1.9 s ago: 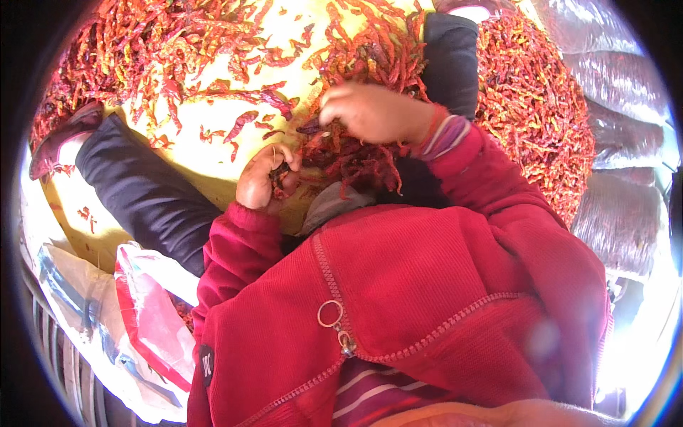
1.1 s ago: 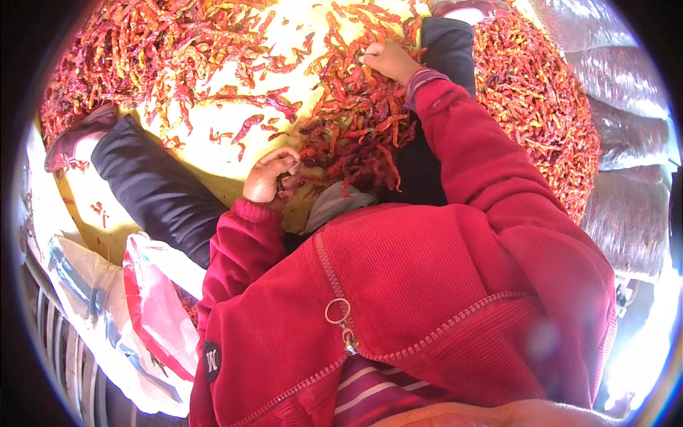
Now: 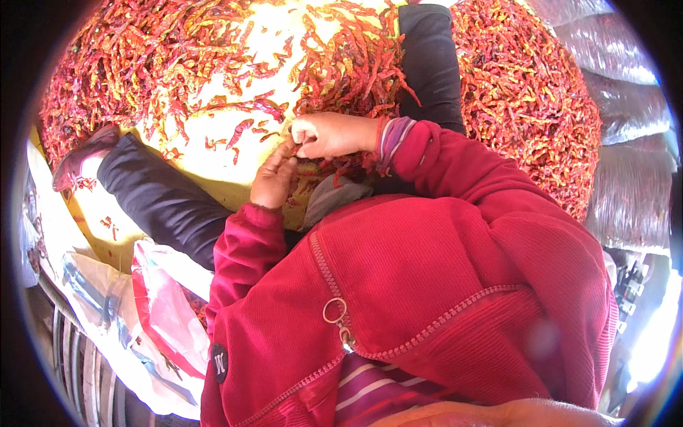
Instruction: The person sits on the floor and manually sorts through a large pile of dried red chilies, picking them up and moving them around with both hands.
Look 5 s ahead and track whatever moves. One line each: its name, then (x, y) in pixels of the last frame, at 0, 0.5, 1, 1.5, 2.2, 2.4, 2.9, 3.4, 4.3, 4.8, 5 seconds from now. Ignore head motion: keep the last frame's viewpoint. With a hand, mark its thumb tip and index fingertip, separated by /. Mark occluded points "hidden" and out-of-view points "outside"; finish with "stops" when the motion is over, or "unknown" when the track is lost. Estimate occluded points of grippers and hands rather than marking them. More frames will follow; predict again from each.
handful of dark chili scraps and stems: (291, 174) (266, 181) (234, 190) (237, 195) (256, 179) (254, 181) (250, 173) (243, 172) (269, 183) (264, 180) (264, 175)
left hand: (291, 158)/(296, 140) (299, 157)/(307, 155) (225, 166)/(244, 162) (231, 175)/(249, 169) (250, 159)/(264, 164) (250, 159)/(262, 165) (243, 148)/(252, 151) (230, 145)/(239, 150) (268, 159)/(273, 155) (264, 150)/(271, 149) (261, 149)/(269, 145)
right hand: (299, 153)/(303, 142) (307, 163)/(315, 158) (206, 144)/(184, 131) (215, 123)/(202, 119) (191, 64)/(193, 51) (202, 65)/(204, 57) (237, 71)/(238, 82) (255, 154)/(258, 148) (301, 89)/(297, 88) (283, 95)/(279, 84) (291, 85)/(296, 78)

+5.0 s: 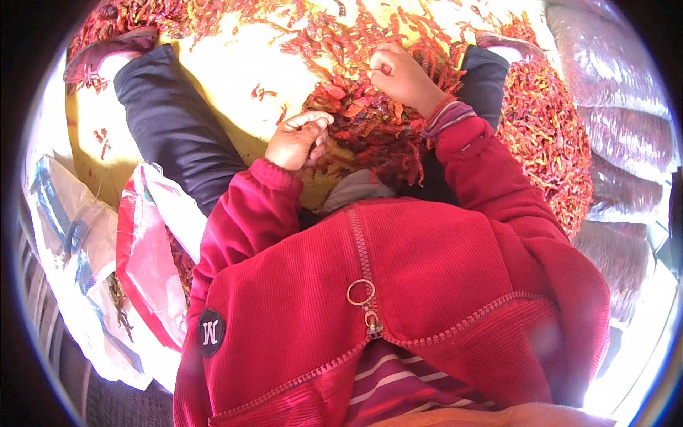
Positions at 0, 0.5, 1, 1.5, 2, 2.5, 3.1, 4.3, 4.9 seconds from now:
handful of dark chili scraps and stems: (315, 147) (320, 132) (319, 129) (303, 135) (256, 198) (250, 198) (255, 195) (309, 140) (309, 132)
small heap of dried red chilies: (376, 112) (376, 112) (376, 112) (376, 112) (404, 117) (385, 112) stops
left hand: (323, 121)/(332, 121) (324, 122)/(331, 120) (324, 123)/(327, 130) (308, 135)/(309, 137) (249, 169)/(258, 166) (243, 169)/(252, 169) (248, 168)/(257, 169) (312, 118)/(316, 124) (318, 109)/(325, 106)
right hand: (373, 75)/(380, 71) (333, 125)/(336, 117) (339, 142)/(341, 133) (324, 146)/(315, 136) (361, 150)/(352, 142) (338, 163)/(339, 155) (323, 165)/(319, 159) (306, 72)/(292, 52) (389, 99)/(377, 88)

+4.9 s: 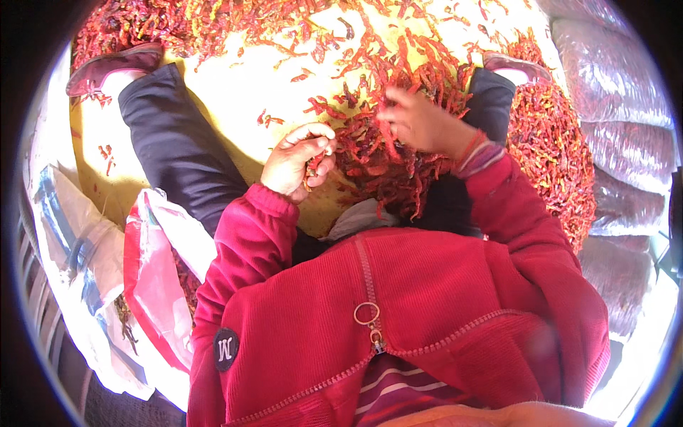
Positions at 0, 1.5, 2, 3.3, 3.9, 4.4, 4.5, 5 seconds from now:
handful of dark chili scraps and stems: (315, 165) (324, 166) (332, 176) (290, 176) (296, 180) (302, 181) (309, 183) (316, 209)
small heap of dried red chilies: (393, 139) (393, 139) (393, 139) (393, 139) (445, 180) (448, 184) stops
left hand: (324, 141)/(331, 139) (331, 140)/(335, 151) (342, 160)/(346, 156) (293, 156)/(296, 156) (299, 158)/(300, 159) (311, 160)/(314, 159) (317, 165)/(320, 163) (329, 197)/(329, 199)
right hand: (395, 128)/(384, 116) (366, 77)/(367, 76) (347, 147)/(338, 141) (333, 135)/(327, 98) (409, 156)/(405, 149) (360, 115)/(359, 110) (344, 147)/(342, 142) (486, 141)/(482, 128)

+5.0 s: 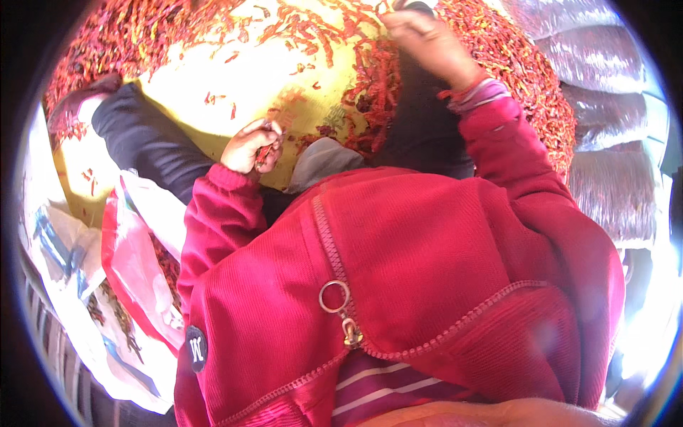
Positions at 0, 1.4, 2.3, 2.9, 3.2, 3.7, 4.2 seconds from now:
handful of dark chili scraps and stems: (265, 151) (241, 168) (244, 173) (255, 164) (258, 163) (258, 152) (264, 141)
small heap of dried red chilies: (374, 96) (480, 91) (512, 88) (512, 88) (512, 88) hidden hidden
left hand: (272, 135)/(275, 139) (244, 151)/(246, 150) (248, 156)/(248, 157) (258, 149)/(259, 151) (264, 149)/(263, 149) (265, 143)/(269, 139) (272, 142)/(275, 139)
right hand: (395, 35)/(386, 27) (393, 101)/(386, 88) (365, 82)/(359, 64) (494, 98)/(500, 95) (503, 70)/(505, 61) outside (219, 12)/(228, 3)

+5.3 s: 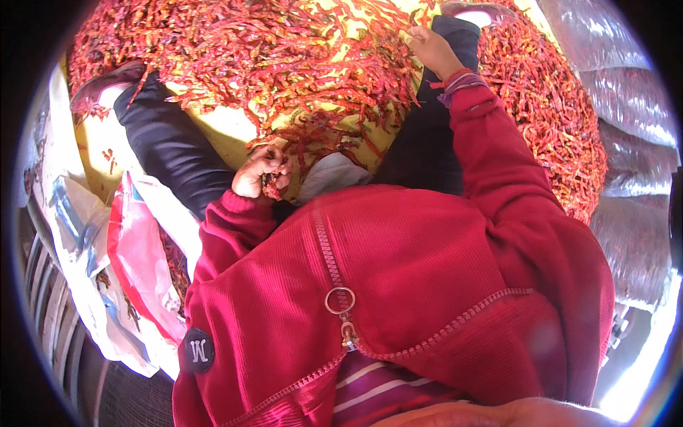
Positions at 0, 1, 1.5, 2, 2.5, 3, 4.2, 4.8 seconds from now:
handful of dark chili scraps and stems: (273, 181) (170, 277) hidden hidden hidden hidden hidden hidden
yellow-green discolored chilies: hidden (387, 41) (417, 44) (419, 54) (312, 149) (271, 161) stops
left hand: (273, 161)/(273, 163) (172, 277)/(169, 271) (177, 272)/(176, 266) (178, 274)/(174, 265) (309, 127)/(321, 120) (275, 129)/(283, 129) (279, 134)/(287, 131) (282, 135)/(291, 130)
right hand: (408, 39)/(409, 32) (383, 46)/(382, 28) (415, 44)/(405, 36) (412, 62)/(402, 60) (322, 158)/(309, 150) (402, 56)/(397, 51) (386, 26)/(377, 19) (379, 31)/(371, 21)

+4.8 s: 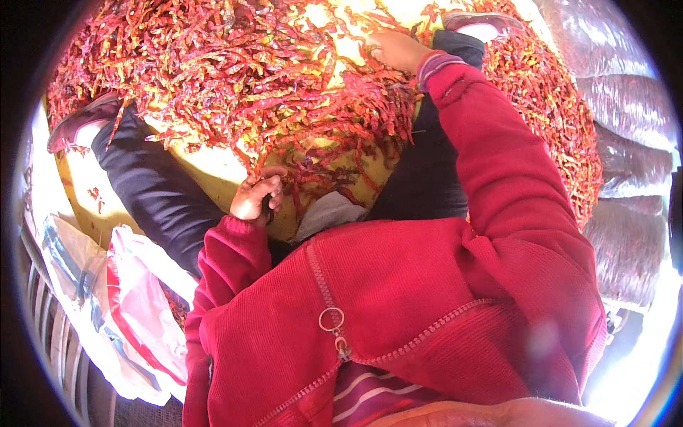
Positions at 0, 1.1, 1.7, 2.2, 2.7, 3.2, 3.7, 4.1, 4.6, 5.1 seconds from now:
yellow-green discolored chilies: (267, 206) (317, 211) (284, 216) (164, 360) (119, 316) hidden hidden hidden hidden hidden
single dried red chili: hidden hidden hidden hidden hidden hidden hidden (364, 209) (333, 179) hidden
left hand: (274, 178)/(284, 171) (326, 180)/(337, 165) (291, 221)/(291, 208) (177, 356)/(156, 348) (126, 329)/(115, 322) (122, 335)/(113, 322) (225, 302)/(225, 286) (345, 215)/(353, 207) (326, 202)/(336, 209) (328, 205)/(334, 209)
right hand: (377, 50)/(368, 37) (365, 161)/(362, 162) (295, 230)/(274, 218) (292, 257)/(283, 248) (333, 215)/(326, 206) (445, 126)/(443, 121) (421, 130)/(420, 126) (385, 204)/(383, 199) (346, 205)/(343, 201) (339, 209)/(335, 206)

